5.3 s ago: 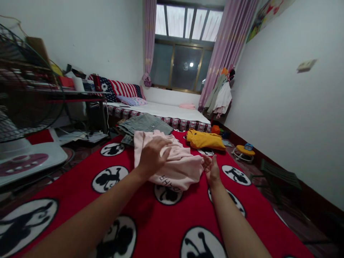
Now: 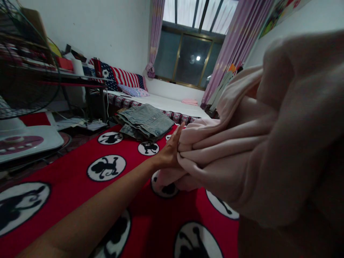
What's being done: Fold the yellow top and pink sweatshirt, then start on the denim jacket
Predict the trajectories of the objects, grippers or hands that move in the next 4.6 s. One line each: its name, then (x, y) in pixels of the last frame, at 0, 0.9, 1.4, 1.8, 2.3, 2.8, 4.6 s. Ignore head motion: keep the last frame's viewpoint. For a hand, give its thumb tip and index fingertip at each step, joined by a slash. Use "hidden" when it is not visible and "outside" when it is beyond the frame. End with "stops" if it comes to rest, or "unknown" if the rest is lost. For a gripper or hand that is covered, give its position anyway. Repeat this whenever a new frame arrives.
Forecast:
pink sweatshirt: hidden (182, 155) (180, 161) (173, 168) (172, 170) (170, 171) (183, 155)

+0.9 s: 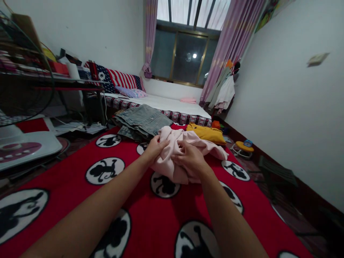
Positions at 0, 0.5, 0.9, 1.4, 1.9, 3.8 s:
pink sweatshirt: (180, 154) (179, 160) (172, 168) (172, 170) (169, 171) (182, 154)
left hand: (171, 140)/(167, 138) (123, 114)/(114, 105) (159, 146)/(159, 136) (158, 150)/(150, 139) (131, 130)/(133, 133) (162, 107)/(156, 96)

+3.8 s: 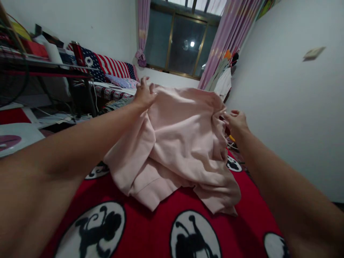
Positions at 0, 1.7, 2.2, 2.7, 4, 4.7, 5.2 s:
pink sweatshirt: (177, 147) (165, 186) (170, 184) (170, 186) (152, 182) (165, 176) (168, 174)
left hand: (157, 97)/(151, 85) (170, 172)/(167, 169) (180, 163)/(177, 150) (180, 164)/(178, 152) (108, 136)/(112, 132) (150, 130)/(150, 126) (154, 116)/(156, 111)
right hand: (222, 113)/(226, 110) (221, 159)/(223, 153) (228, 152)/(229, 151) unknown

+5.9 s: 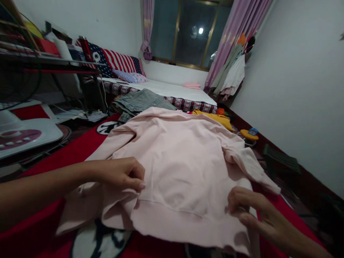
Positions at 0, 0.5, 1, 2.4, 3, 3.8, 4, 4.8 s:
pink sweatshirt: (175, 168) (179, 168) (182, 174) (174, 177) (186, 182) (199, 188) (199, 191) (195, 177)
left hand: (144, 190)/(140, 192) (125, 194)/(132, 195) (173, 183)/(172, 180) (133, 136)/(131, 131) (177, 89)/(178, 84) (147, 182)/(133, 180) (145, 190)/(143, 186) (168, 145)/(174, 136)
right hand: (236, 214)/(234, 215) (248, 220)/(246, 223) unknown

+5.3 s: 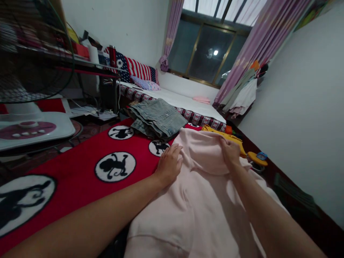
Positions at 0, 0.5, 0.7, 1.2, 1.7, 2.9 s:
pink sweatshirt: (203, 192) (200, 193) (199, 190) (197, 191) (209, 215) (208, 214)
left hand: (181, 159)/(184, 149) (184, 167)/(185, 164) (186, 168)/(187, 167) (189, 171)/(189, 155) (189, 172)/(186, 158) (187, 171)/(188, 164)
right hand: (218, 140)/(216, 149) (202, 138)/(199, 134) (191, 131)/(193, 128) (188, 126)/(187, 127) (195, 181)/(181, 177) outside

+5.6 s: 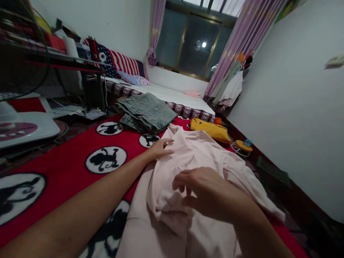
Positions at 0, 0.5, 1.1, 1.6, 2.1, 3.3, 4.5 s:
pink sweatshirt: (191, 186) (190, 197) (190, 197) (189, 185) (187, 179) (189, 176) (187, 183)
left hand: (174, 152)/(174, 142) (170, 151)/(173, 146) (170, 153)/(173, 147) (166, 153)/(173, 155) (174, 134)/(174, 130) (173, 127)/(176, 127) (176, 147)/(176, 147)
right hand: (185, 198)/(175, 192) (185, 187)/(165, 170) (195, 197)/(186, 192) (195, 159)/(196, 156) (195, 154)/(193, 154) (185, 158)/(181, 151) (197, 152)/(196, 150)

